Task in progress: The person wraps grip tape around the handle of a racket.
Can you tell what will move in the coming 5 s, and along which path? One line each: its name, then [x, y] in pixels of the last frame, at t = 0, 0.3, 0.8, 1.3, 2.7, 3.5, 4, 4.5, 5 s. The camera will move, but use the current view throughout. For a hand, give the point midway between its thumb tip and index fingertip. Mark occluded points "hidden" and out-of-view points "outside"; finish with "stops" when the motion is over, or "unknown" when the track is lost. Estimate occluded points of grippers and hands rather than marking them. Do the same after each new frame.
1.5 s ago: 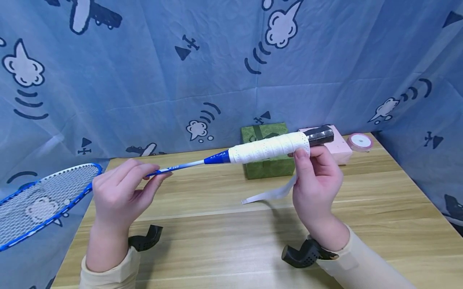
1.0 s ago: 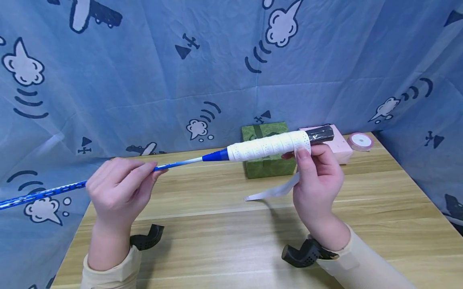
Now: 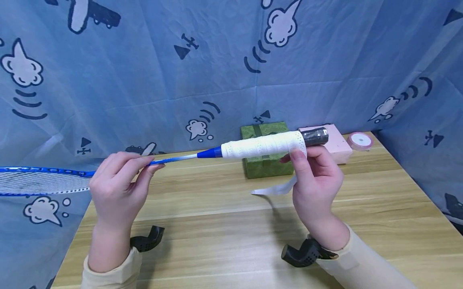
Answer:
left hand: [163, 162] [165, 167] [164, 168] [167, 168] [165, 164] [167, 170] [169, 171] [165, 166] [165, 170]

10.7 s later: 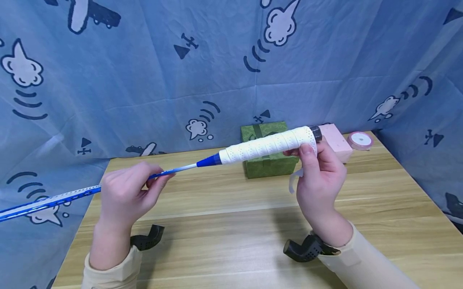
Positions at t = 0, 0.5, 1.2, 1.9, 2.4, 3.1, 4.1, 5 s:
left hand: [173, 175] [176, 174] [176, 171] [173, 165] [177, 167] [172, 170] [173, 174] [174, 169]

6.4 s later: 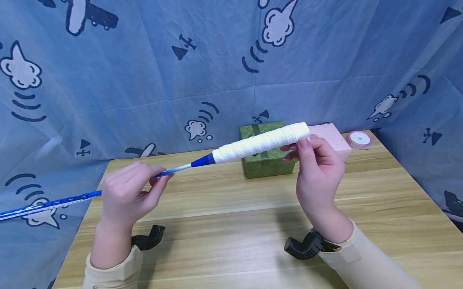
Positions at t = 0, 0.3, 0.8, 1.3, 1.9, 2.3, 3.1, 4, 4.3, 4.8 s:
left hand: [175, 173] [175, 171] [174, 169] [171, 170] [171, 171] [170, 171] [169, 165] [171, 169] [169, 171] [173, 173]
right hand: [305, 144] [304, 142] [303, 142] [302, 143] [300, 143] [299, 144] [299, 147] [300, 147] [300, 144] [307, 130]

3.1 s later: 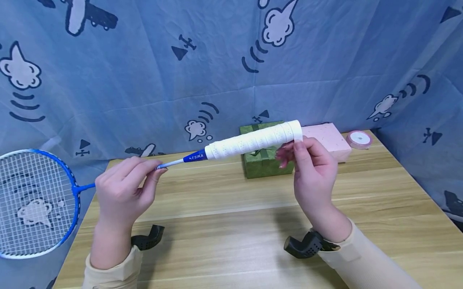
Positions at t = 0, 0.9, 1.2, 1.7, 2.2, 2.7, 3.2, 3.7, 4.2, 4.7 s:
blue and white badminton racket: [158, 167] [158, 170] [160, 171] [160, 173] [166, 174] [166, 172] [170, 172] [181, 174] [192, 177] [192, 174]
white grip tape: [254, 140] [254, 143] [254, 143] [258, 145] [260, 148] [259, 147] [261, 152] [264, 160] [257, 168] [265, 164]
left hand: [169, 165] [171, 169] [169, 171] [173, 174] [175, 175] [176, 174] [180, 173] [190, 176] [201, 178] [199, 176]
right hand: [299, 147] [300, 147] [300, 144] [308, 131] [307, 133] [305, 132] [308, 134] [276, 154] [265, 168] [274, 165]

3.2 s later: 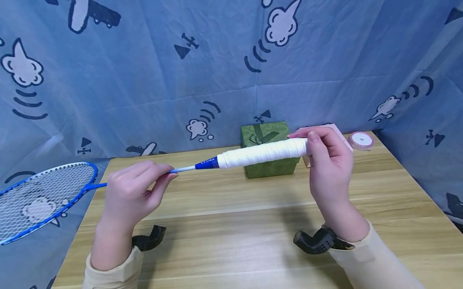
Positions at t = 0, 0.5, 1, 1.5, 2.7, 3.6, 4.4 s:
blue and white badminton racket: [172, 171] [183, 174] [193, 177] [194, 174] [203, 175] [211, 192] [213, 199]
white grip tape: [263, 153] [266, 160] [259, 168] [267, 164] [289, 165] [287, 183] [285, 191]
left hand: [182, 173] [192, 176] [203, 178] [200, 176] [192, 177] [207, 195] [210, 203]
right hand: [312, 135] [278, 155] [267, 168] [276, 165] [297, 165] [297, 182] [296, 192]

